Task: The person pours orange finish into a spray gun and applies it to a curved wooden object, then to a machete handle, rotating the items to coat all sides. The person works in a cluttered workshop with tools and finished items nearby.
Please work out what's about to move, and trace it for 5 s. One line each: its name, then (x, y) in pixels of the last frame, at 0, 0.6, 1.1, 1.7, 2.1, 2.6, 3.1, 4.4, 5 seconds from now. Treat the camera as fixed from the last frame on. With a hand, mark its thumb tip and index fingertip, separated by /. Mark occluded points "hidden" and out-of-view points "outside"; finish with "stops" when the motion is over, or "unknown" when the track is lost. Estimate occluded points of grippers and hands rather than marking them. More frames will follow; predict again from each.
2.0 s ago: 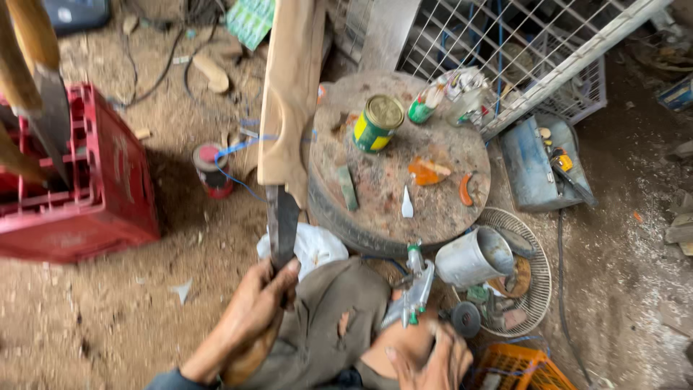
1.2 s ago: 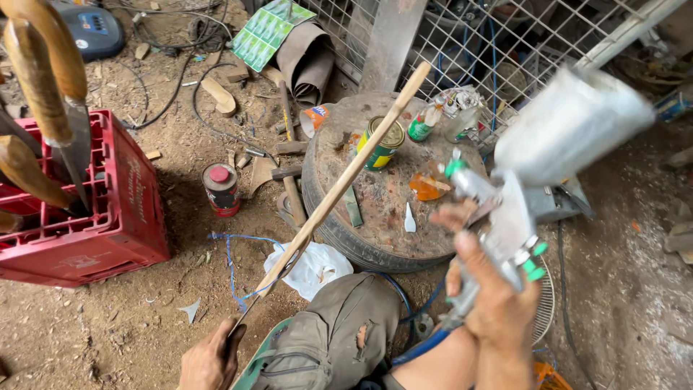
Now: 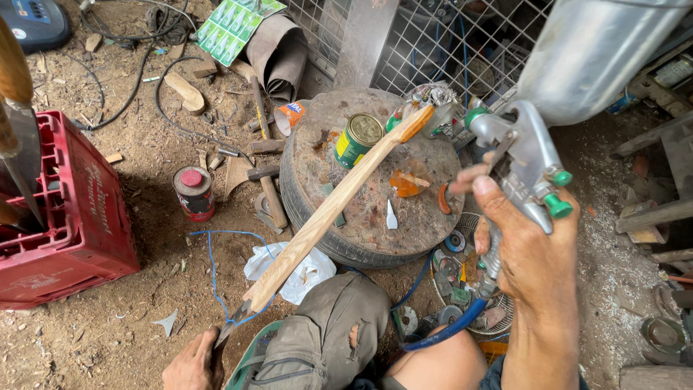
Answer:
machete in a curved wooden sheath: (309, 233) (311, 225) (313, 226) (324, 207) (324, 206) (310, 204) (309, 211) (280, 163) (254, 171)
metal spray gun with paint cup: (528, 146) (478, 190) (488, 185) (479, 197) (454, 221) (417, 332) (415, 356) (392, 286) (392, 286)
left hand: (223, 339)/(219, 325) (228, 338)/(223, 324) (230, 334)/(223, 325) (243, 317)/(239, 308) (243, 317)/(239, 305) (237, 320)/(231, 309) (249, 330)/(243, 324) (273, 292)/(268, 302) (257, 291)/(254, 292)
right hand: (481, 179)/(486, 157) (441, 228)/(443, 217) (446, 217)/(448, 206) (445, 227)/(446, 211) (427, 254)/(422, 238) (384, 344)/(399, 320) (382, 361)/(392, 337) (449, 257)/(451, 253) (398, 189)/(422, 174)

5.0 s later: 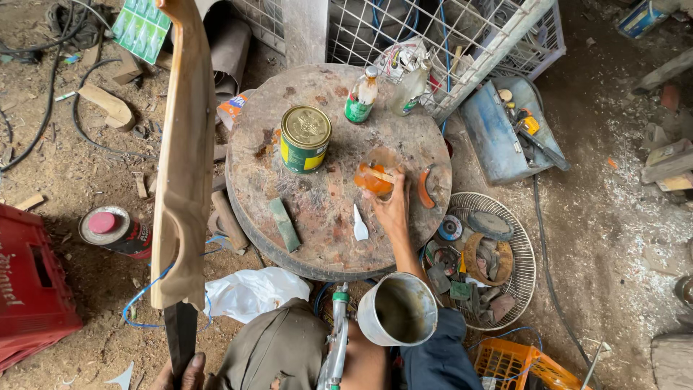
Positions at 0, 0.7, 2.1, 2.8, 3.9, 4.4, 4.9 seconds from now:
clear plastic cup with stir stick: (377, 174) (406, 189) (465, 248) (457, 267) (461, 281) (457, 288) (450, 293)
left hand: (202, 345)/(201, 344) (205, 354)/(200, 349) (198, 365)/(192, 357) (194, 371)/(188, 364) stops
right hand: (363, 191)/(391, 168) (396, 216)/(420, 196) (474, 294)/(498, 315) (465, 320)/(493, 338) (458, 352)/(487, 334) (458, 356)/(490, 350) (464, 356)/(481, 355)

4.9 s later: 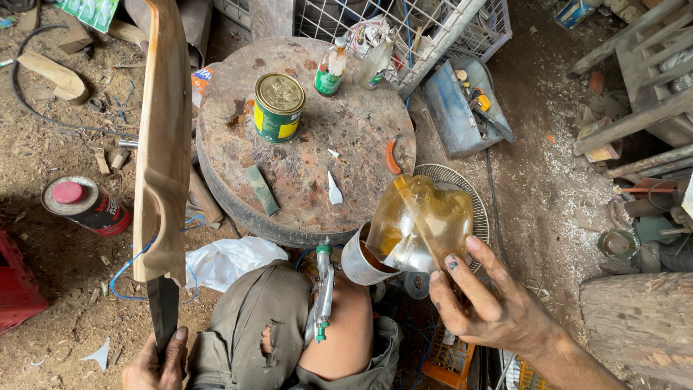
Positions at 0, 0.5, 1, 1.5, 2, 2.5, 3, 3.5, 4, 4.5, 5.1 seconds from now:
machete in a curved wooden sheath: (162, 173) (154, 178) (151, 188) (194, 185) (215, 177) (215, 192) (228, 202) (232, 203) (235, 203) (234, 186) (241, 180)
metal spray gun with paint cup: (336, 278) (336, 278) (336, 278) (336, 278) (346, 275) (361, 223) (373, 155) (373, 142) (419, 96) (365, 188) (386, 142)
clear plastic cup with stir stick: (420, 224) (419, 199) (364, 151) (348, 158) stops
left hand: (183, 336)/(174, 330) (178, 336)/(175, 335) (170, 344)/(166, 341) (187, 337)/(185, 334) (185, 329)/(173, 311) (161, 360)/(147, 341) (167, 367)/(152, 346) (169, 364)/(152, 343) (170, 365)/(153, 346) (171, 350)/(155, 330) (173, 346)/(156, 326)
right hand: (432, 276)/(446, 270) (420, 239)/(437, 239) (361, 169)/(375, 163) (379, 247)/(386, 227) (310, 306)/(337, 286) (301, 288)/(310, 228) (312, 220)/(321, 198) (314, 205)/(324, 187) (333, 180)/(346, 144) (307, 256)/(314, 231) (311, 221)/(321, 195)

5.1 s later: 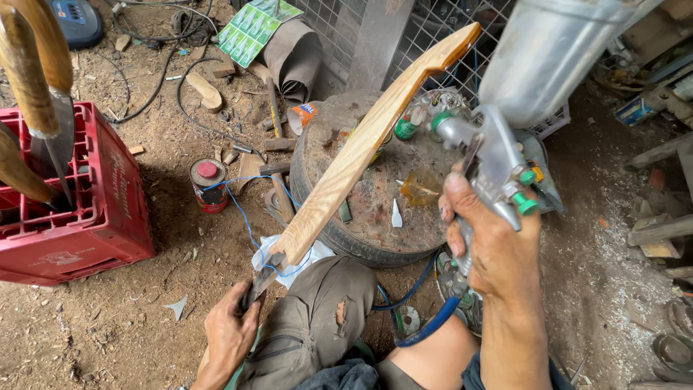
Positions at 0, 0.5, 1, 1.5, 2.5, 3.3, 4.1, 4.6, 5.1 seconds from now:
machete in a curved wooden sheath: (336, 184) (340, 173) (348, 148) (355, 139) (359, 134) (334, 184) (306, 234) (317, 235) (321, 231)
metal spray gun with paint cup: (498, 146) (469, 191) (439, 232) (417, 254) (428, 250) (525, 193) (522, 172) (526, 191) (532, 196)
left hand: (255, 302)/(246, 282) (263, 294)/(254, 274) (275, 270)/(267, 256) (284, 255)/(275, 245) (287, 257)/(277, 248) (271, 290)/(264, 282) (219, 284)/(229, 282) (231, 282)/(241, 279) (235, 278)/(246, 279)
right hand: (452, 177)/(455, 167) (431, 223)/(434, 206) (406, 266)/(404, 258) (388, 294)/(387, 279) (399, 286)/(395, 269) (480, 226)/(474, 206) (492, 198)/(488, 183) (493, 222)/(487, 212) (505, 226)/(492, 217)

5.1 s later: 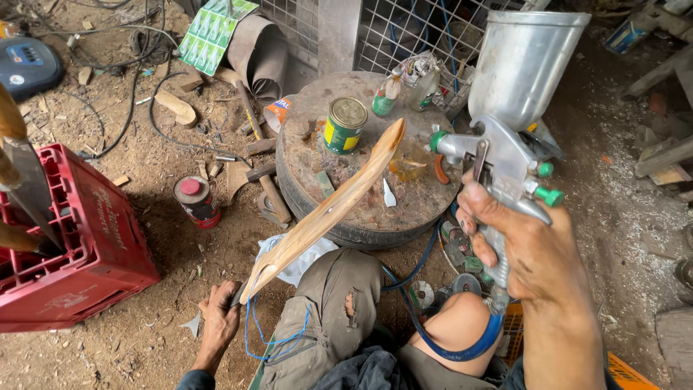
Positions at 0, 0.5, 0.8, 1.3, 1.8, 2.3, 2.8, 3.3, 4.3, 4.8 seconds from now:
machete in a curved wooden sheath: (314, 225) (310, 220) (312, 211) (315, 208) (313, 199) (321, 186) (325, 182) (326, 179) (323, 157) (321, 143)
metal spray gun with paint cup: (504, 152) (497, 164) (472, 196) (470, 177) (479, 168) (448, 203) (450, 201) (478, 174) (448, 186) (434, 206)
left hand: (237, 288)/(249, 286) (240, 288)/(249, 287) (243, 288)/(250, 283) (241, 287)/(251, 284) (254, 290)/(255, 283) (261, 285)/(260, 274) (268, 281)/(264, 269) (267, 285)/(260, 273) (283, 276)/(268, 263) (287, 273)/(277, 256)
right hand: (476, 190)/(464, 182) (465, 201)/(456, 187) (440, 237)/(432, 223) (434, 216)/(431, 201) (438, 204)/(434, 181) (413, 241)/(414, 224) (411, 240)/(410, 219) (434, 218)/(440, 198) (409, 231)/(412, 209) (399, 248)/(399, 222)

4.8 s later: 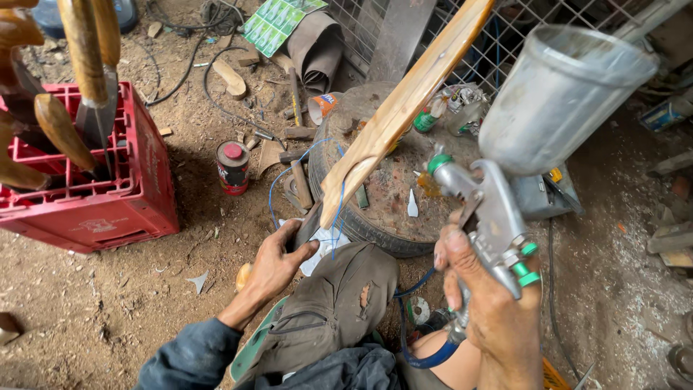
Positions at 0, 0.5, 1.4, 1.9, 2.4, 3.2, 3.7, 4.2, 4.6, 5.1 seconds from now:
machete in a curved wooden sheath: (376, 135) (383, 113) (378, 101) (371, 114) (368, 138) (348, 184) (335, 191) (323, 178) stops
metal spray gun with paint cup: (495, 200) (448, 236) (433, 248) (485, 210) (574, 180) (512, 158) (493, 142) (449, 115) (438, 143) (440, 131)
left hand: (316, 246)/(307, 230) (329, 227)/(320, 207) (341, 223)/(335, 208) (328, 238)/(318, 214) (297, 246)/(281, 227) (267, 269)/(253, 258) (279, 264)/(280, 257) (279, 234)/(273, 250) (274, 237)/(268, 253) (277, 236)/(268, 254)
right hand: (454, 231)/(455, 210) (415, 270)/(411, 262) (404, 285)/(401, 276) (444, 246)/(445, 225) (512, 209)/(520, 176) (472, 186)/(471, 184) (454, 170)/(456, 155) (415, 151)/(419, 145) (406, 174)/(409, 169) (405, 162)/(408, 159)

